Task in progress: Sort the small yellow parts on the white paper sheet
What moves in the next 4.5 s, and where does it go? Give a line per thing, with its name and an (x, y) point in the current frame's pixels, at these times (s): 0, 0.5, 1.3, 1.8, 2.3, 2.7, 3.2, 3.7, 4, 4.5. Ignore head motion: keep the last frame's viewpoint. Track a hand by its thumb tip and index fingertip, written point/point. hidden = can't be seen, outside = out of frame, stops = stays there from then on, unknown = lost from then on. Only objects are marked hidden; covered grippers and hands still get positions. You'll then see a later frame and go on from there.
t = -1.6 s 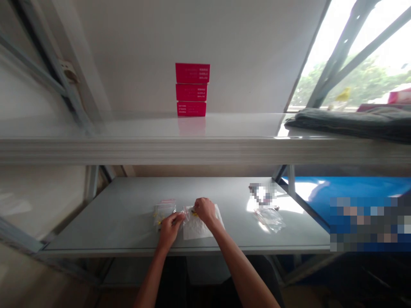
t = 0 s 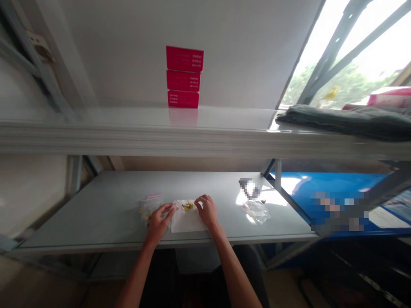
small clear zip bag: (172, 216) (178, 217) (176, 218) (177, 219) (173, 218) (172, 218) (178, 220) (179, 220) (177, 218) (176, 218)
right hand: (197, 203)/(193, 204) (186, 208)/(181, 207) (183, 211)/(182, 212) (182, 213)/(179, 212) (191, 209)/(186, 207) (190, 211)/(185, 211) (184, 211)/(182, 213) (185, 213)/(179, 213) (188, 214)/(181, 210) (190, 214)/(183, 209)

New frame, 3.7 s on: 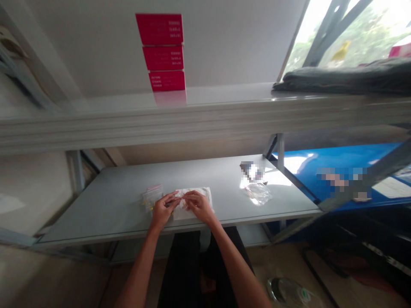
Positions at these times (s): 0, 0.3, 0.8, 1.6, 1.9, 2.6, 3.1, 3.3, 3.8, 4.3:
small clear zip bag: (180, 208) (178, 206) (177, 206) (176, 209) (182, 210) (184, 215) (184, 213) (182, 210) (184, 213) (184, 213)
left hand: (180, 200)/(179, 192) (177, 198)/(177, 191) (174, 196)/(176, 197) (180, 200)/(182, 200) (178, 200)/(180, 197) (181, 203)/(181, 204) (181, 202)/(181, 204) (179, 200)/(179, 201) (181, 202)/(180, 203) (183, 203)/(182, 205)
right hand: (185, 200)/(180, 201) (189, 201)/(182, 198) (191, 201)/(184, 197) (186, 200)/(182, 201) (189, 198)/(185, 198) (185, 203)/(183, 207) (185, 201)/(185, 206) (186, 199)/(186, 202) (185, 201)/(185, 207) (185, 203)/(183, 209)

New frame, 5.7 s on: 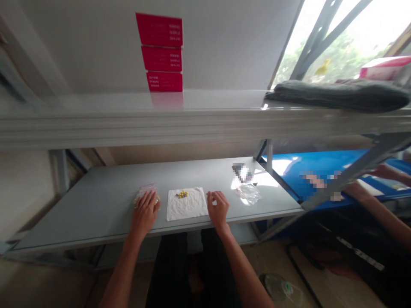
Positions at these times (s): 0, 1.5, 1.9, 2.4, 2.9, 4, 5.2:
left hand: (161, 202)/(159, 192) (172, 201)/(173, 196) (174, 202)/(170, 192) (176, 205)/(175, 197) (169, 199)/(168, 191) (171, 200)/(170, 193) (168, 198)/(166, 191)
right hand: (210, 192)/(208, 198) (186, 196)/(182, 196) (182, 197)/(179, 200) (181, 202)/(178, 206) (181, 201)/(177, 195) (184, 199)/(180, 199) (183, 200)/(179, 197)

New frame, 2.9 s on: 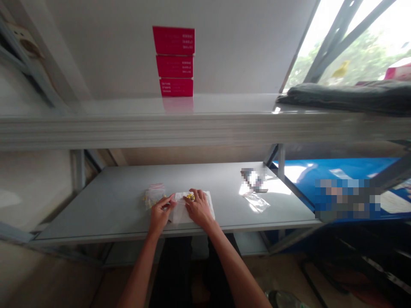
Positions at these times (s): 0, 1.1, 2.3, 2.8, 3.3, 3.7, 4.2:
small clear zip bag: (173, 210) (175, 212) (176, 210) (179, 215) (176, 214) (177, 213) (176, 217)
left hand: (175, 202)/(175, 194) (178, 203)/(177, 195) (174, 201)/(172, 194) (180, 204)/(178, 197) (178, 202)/(178, 197) (177, 203)/(178, 199) (181, 206)/(182, 202)
right hand: (187, 204)/(183, 198) (190, 203)/(187, 202) (189, 203)/(186, 201) (190, 200)/(188, 201) (193, 197)/(186, 195) (193, 201)/(188, 199) (184, 207)/(182, 210)

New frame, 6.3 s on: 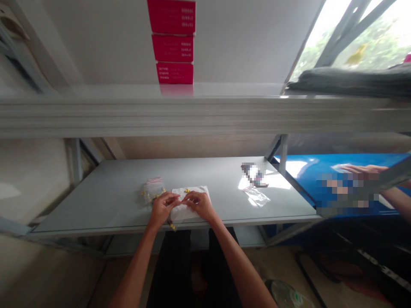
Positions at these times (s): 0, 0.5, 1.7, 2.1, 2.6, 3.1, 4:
small clear zip bag: (177, 214) (175, 212) (179, 213) (178, 213) (180, 206) (182, 207) (180, 212)

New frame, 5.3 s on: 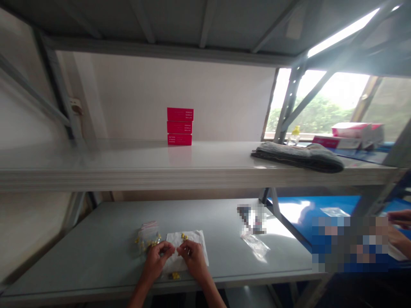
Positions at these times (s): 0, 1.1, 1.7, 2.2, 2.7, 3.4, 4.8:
small clear zip bag: (175, 264) (177, 261) (151, 238) stops
small clear zip bag: hidden (255, 245) (255, 245) (250, 242) (182, 250) (169, 252) (169, 252)
left hand: (176, 246)/(175, 252) (175, 246)/(177, 250) (146, 226)/(138, 223) (135, 228)/(133, 227) (181, 244)/(178, 243) (167, 248)/(167, 244) (170, 247)/(164, 233)
right hand: (179, 248)/(179, 256) (182, 243)/(183, 256) (185, 242)/(181, 258) (246, 241)/(246, 234) (188, 240)/(182, 237) (187, 242)/(182, 241) (187, 242)/(182, 245)

